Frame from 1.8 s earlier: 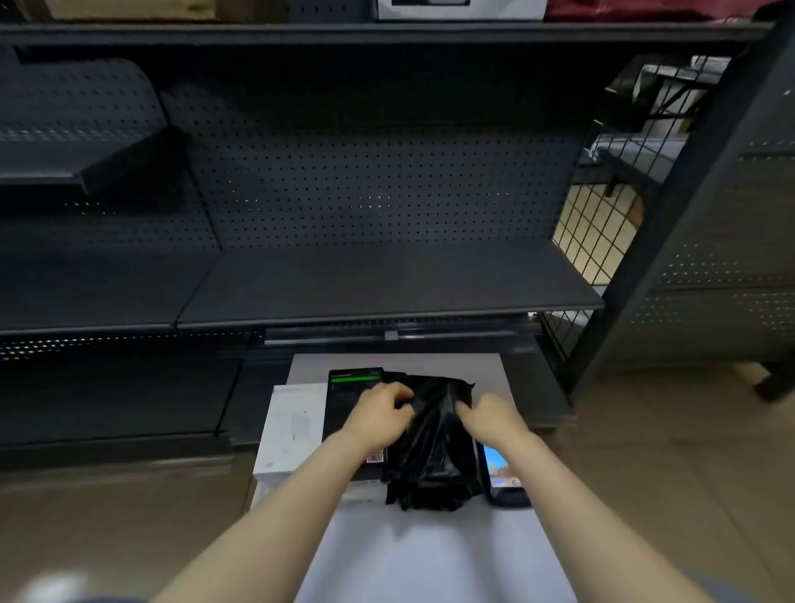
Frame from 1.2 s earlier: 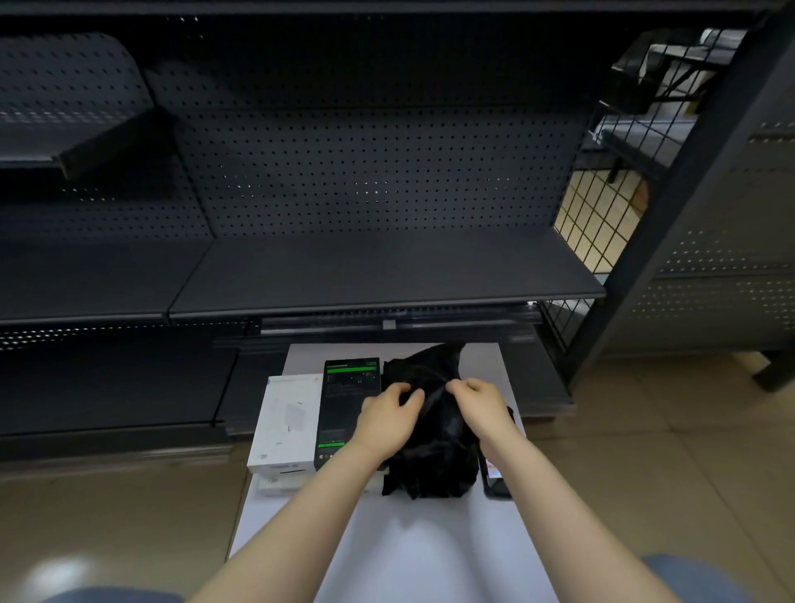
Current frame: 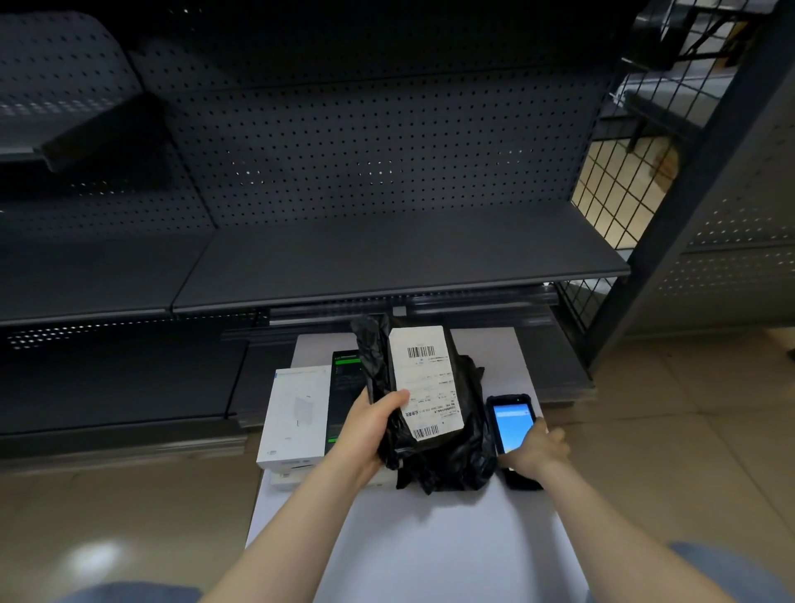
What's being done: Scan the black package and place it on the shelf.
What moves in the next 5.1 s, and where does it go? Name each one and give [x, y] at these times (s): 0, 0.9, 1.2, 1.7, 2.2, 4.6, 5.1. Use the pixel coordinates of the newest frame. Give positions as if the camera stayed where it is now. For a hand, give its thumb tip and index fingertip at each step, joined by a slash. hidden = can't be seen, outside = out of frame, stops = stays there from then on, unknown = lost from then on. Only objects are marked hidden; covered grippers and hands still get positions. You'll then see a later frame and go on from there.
black plastic package with label: [416, 388] [388, 316] [382, 315] [377, 315] [382, 346] hidden [182, 265]
handheld barcode scanner with blue screen: [515, 435] [469, 350] [462, 352] [480, 353] [525, 440] hidden [522, 445]
left hand: [408, 396]/[409, 377] [386, 336]/[382, 315] [381, 335]/[377, 315] [373, 334]/[367, 314] [365, 351]/[370, 349] unknown
right hand: [495, 458]/[542, 421] [458, 375]/[481, 328] [449, 380]/[476, 334] [458, 376]/[490, 334] [502, 453]/[554, 432] unknown

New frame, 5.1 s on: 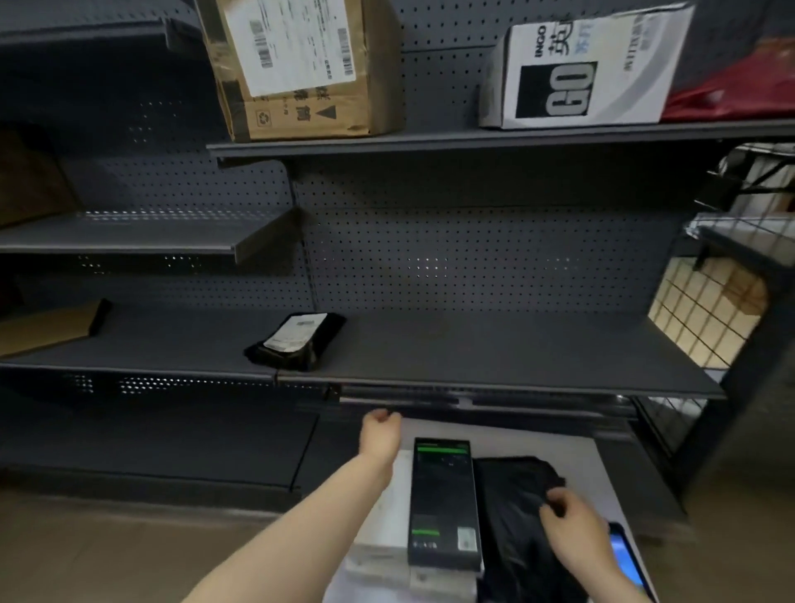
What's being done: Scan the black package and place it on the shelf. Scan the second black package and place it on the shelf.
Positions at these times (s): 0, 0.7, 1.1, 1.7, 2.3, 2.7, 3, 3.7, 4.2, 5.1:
black plastic package with label: [522, 528] [530, 528] [511, 457] [504, 490] [498, 470] [484, 427] [475, 427] [473, 426] [471, 423] [468, 418]
handheld barcode scanner with blue screen: [625, 559] [625, 559] [625, 559] [613, 577] [613, 555] [591, 480] [579, 484] [573, 505] [576, 504] [598, 510]
left hand: [394, 417]/[395, 418] [475, 489]/[486, 473] [511, 463]/[512, 462] [492, 499]/[487, 481] [486, 489]/[478, 467] [474, 447]/[451, 418] [465, 447]/[444, 417] [461, 450]/[447, 421] [461, 448]/[445, 419] [456, 439]/[432, 409]
right hand: [542, 510]/[548, 499] [554, 488]/[552, 502] [516, 485]/[505, 478] [593, 546]/[603, 519] [599, 579]/[637, 554] [572, 514]/[581, 475] [559, 510]/[571, 493] [548, 523]/[563, 515] [549, 523]/[570, 515] [563, 521]/[585, 514]

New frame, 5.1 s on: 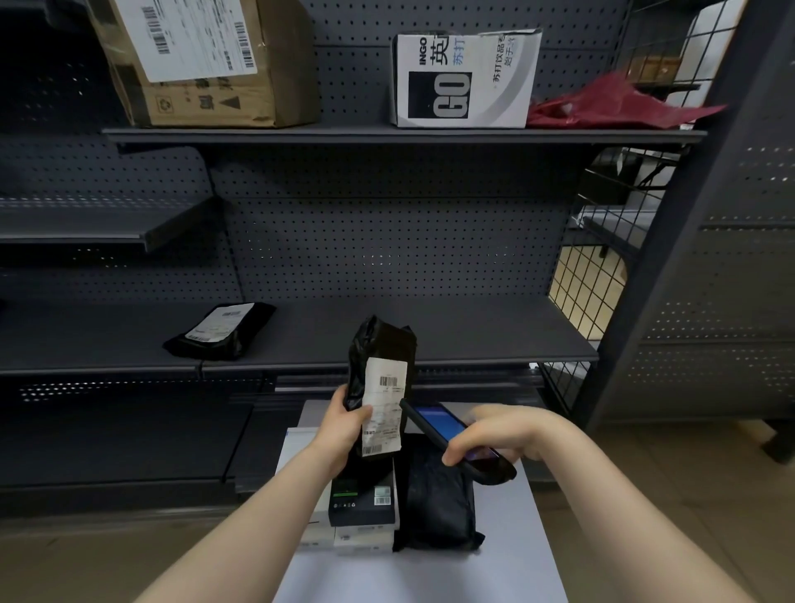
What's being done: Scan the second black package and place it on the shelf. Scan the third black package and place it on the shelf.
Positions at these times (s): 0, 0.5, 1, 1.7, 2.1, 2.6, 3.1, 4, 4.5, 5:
black plastic package with label: [380, 388] [369, 380] [369, 382] [392, 416] [392, 407] [341, 362] [288, 323] stops
black plastic package with label: [439, 497] [439, 497] [439, 497] [439, 497] [439, 497] [439, 497] [439, 497] [439, 497] [433, 484] [444, 448]
handheld barcode scanner with blue screen: [453, 438] [459, 429] [475, 429] [507, 494] stops
left hand: [370, 407]/[351, 384] [357, 400]/[340, 377] [360, 399]/[355, 381] [375, 424]/[388, 422] [371, 414]/[385, 412] [336, 382]/[347, 377] [292, 333]/[291, 338] [291, 338]/[272, 351] [406, 467]/[408, 459] [444, 439]/[440, 439]
right hand: [444, 459]/[464, 453] [453, 449]/[472, 443] [462, 447]/[484, 445] [489, 511]/[531, 491] [449, 402]/[452, 417] [355, 372]/[362, 373] [373, 369]/[378, 364] [443, 431]/[451, 430] [460, 498]/[468, 503] [451, 435]/[455, 439]

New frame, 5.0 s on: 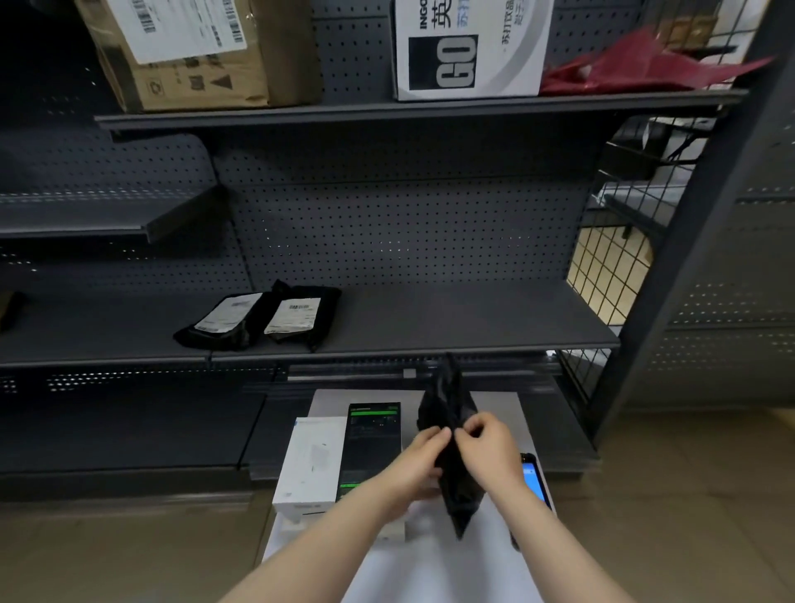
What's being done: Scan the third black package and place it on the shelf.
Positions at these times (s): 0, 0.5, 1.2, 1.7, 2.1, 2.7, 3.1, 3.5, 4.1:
black plastic package with label: [450, 441] [442, 434] [446, 426] [395, 370] [385, 363] [381, 363] [385, 369] [406, 393] [405, 396]
handheld barcode scanner with blue screen: [533, 487] [533, 487] [524, 489] [508, 437] [488, 406] [465, 402] [490, 421] [512, 489] [521, 498]
left hand: [452, 431]/[450, 431] [438, 447]/[436, 431] [425, 452]/[433, 438] [397, 408]/[391, 390] [391, 407]/[368, 383] [386, 407]/[363, 381] [379, 395]/[364, 380] [384, 415]/[390, 409] [377, 414]/[387, 406]
right hand: [460, 426]/[464, 431] [499, 426]/[492, 413] [499, 503]/[548, 485] [492, 459]/[524, 434] [478, 435]/[494, 417] [454, 427]/[469, 413] [468, 440]/[493, 434] [491, 495]/[531, 485] [467, 413]/[464, 430]

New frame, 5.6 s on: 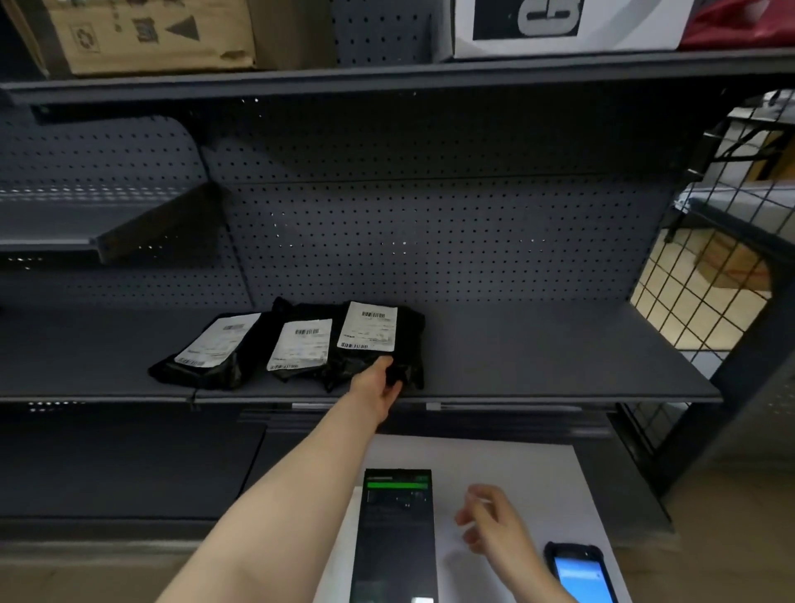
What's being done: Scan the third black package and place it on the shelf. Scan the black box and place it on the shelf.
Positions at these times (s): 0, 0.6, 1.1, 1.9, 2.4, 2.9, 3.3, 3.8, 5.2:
black box with green stripe: [396, 537] [396, 537] [401, 513] [440, 509] [446, 505] [417, 487] [386, 447] [388, 456] [442, 505]
handheld barcode scanner with blue screen: [581, 576] [581, 576] [581, 576] [581, 576] [578, 595] [565, 569] [518, 511] [491, 509] [575, 599]
left hand: [397, 356]/[391, 361] [394, 433]/[388, 446] [423, 533]/[383, 490] [434, 559]/[437, 538] [443, 570]/[431, 526] [413, 546]/[391, 498] [386, 504]/[355, 461] [385, 512]/[355, 462] [410, 510]/[421, 510]
right hand: [469, 499]/[465, 494] [432, 540]/[444, 573] [430, 545]/[421, 540] [550, 563]/[540, 537] outside outside/[597, 561] outside/[539, 523] outside/[516, 507] outside/[623, 602]

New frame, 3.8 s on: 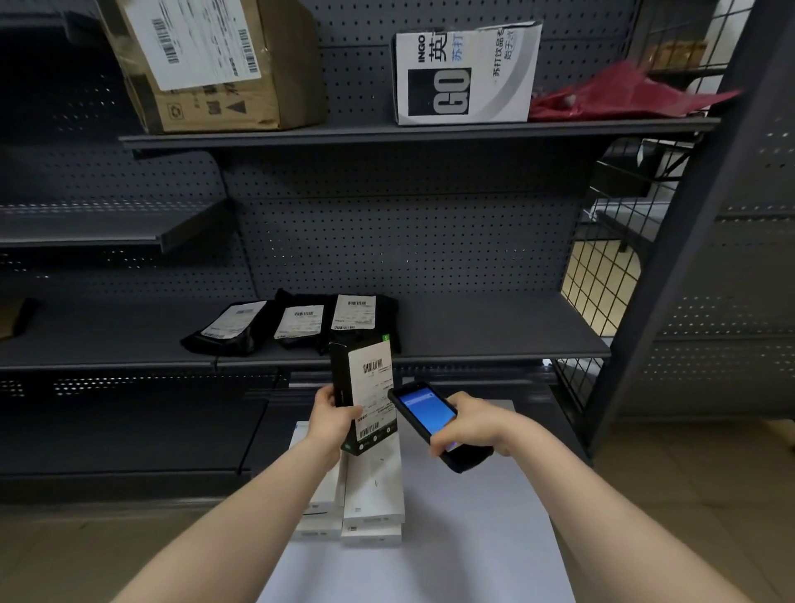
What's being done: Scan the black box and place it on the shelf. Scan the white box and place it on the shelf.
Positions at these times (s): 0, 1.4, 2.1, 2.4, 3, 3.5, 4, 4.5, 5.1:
black box with green stripe: [365, 393] [405, 424] [401, 398] [430, 354] [423, 318] stops
flat white box: [374, 479] [374, 479] [374, 479] [374, 479] [374, 479] [374, 479] [374, 479] [387, 432] [400, 429]
handheld barcode scanner with blue screen: [436, 421] [504, 499] [510, 506] [510, 506] [510, 506] [510, 506] [510, 506] [510, 506] [504, 501]
left hand: [361, 412]/[341, 387] [379, 421]/[388, 425] [376, 393]/[390, 398] [373, 409]/[372, 402] [369, 406]/[372, 400] [353, 413]/[362, 407] [380, 448]/[383, 447] [398, 444]/[388, 440] [387, 448]/[394, 436]
right hand: [432, 452]/[446, 406] [485, 512]/[529, 486] [423, 423]/[424, 426] [447, 367]/[450, 377] [438, 321]/[442, 328] [439, 324]/[441, 333] [410, 452]/[409, 472] [407, 449]/[394, 453] [479, 504]/[523, 471]

